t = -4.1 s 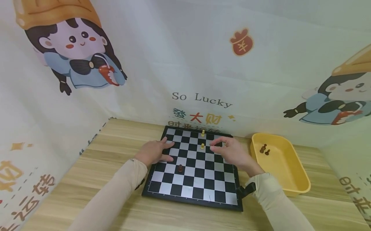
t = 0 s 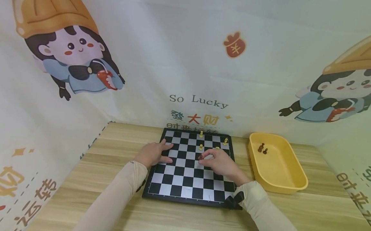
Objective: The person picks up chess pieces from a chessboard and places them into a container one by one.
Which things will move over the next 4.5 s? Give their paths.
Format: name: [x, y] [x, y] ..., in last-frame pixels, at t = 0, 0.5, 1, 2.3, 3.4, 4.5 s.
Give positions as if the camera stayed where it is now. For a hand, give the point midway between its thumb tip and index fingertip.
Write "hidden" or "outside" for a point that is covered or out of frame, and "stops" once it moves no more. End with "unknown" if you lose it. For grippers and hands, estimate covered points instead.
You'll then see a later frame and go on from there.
dark brown chess piece: [200, 158] [211, 153] [223, 146] [258, 132] [257, 141] hidden
right hand: [194, 158] [204, 153] [215, 146] [247, 133] [246, 142] [241, 134]

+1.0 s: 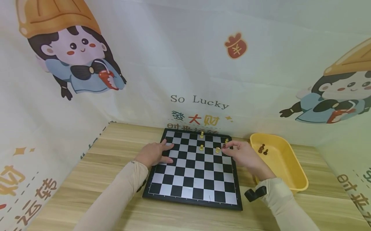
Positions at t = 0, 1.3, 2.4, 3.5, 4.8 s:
dark brown chess piece: [224, 146] [259, 133] [258, 142] hidden hidden
right hand: [216, 147] [248, 134] [247, 142] [241, 135] [211, 142]

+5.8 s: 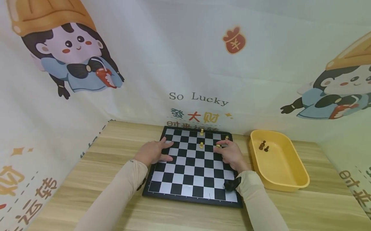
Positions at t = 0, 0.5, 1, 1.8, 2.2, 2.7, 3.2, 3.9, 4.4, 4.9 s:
cream chess piece: [218, 146] [218, 146] [217, 146] [220, 139] [229, 134] [246, 129] [262, 126] [269, 135] [271, 141] [269, 144]
right hand: [209, 143] [209, 145] [209, 145] [213, 140] [220, 134] [235, 130] [249, 127] [256, 135] [259, 140] [259, 143]

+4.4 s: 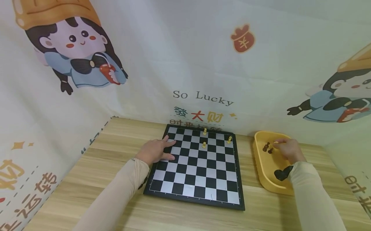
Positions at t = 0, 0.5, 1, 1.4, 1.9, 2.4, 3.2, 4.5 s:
right hand: [262, 141] [263, 144] [263, 141] [261, 135] [250, 129] [236, 126] [224, 131] [221, 139]

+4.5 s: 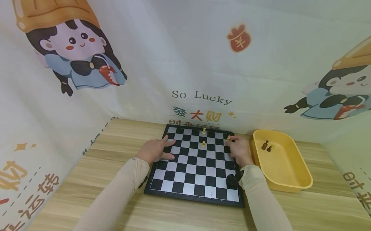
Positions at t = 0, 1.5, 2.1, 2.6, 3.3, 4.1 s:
cream chess piece: [228, 138] [227, 136] [232, 134] [243, 131] [258, 141] [264, 148]
right hand: [220, 138] [218, 137] [224, 134] [233, 131] [247, 139] [254, 148]

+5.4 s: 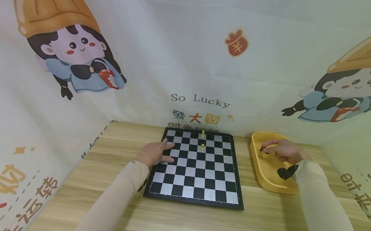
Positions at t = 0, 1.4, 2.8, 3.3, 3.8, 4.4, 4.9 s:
right hand: [252, 146] [220, 131] [197, 136] [197, 138] [195, 142] stops

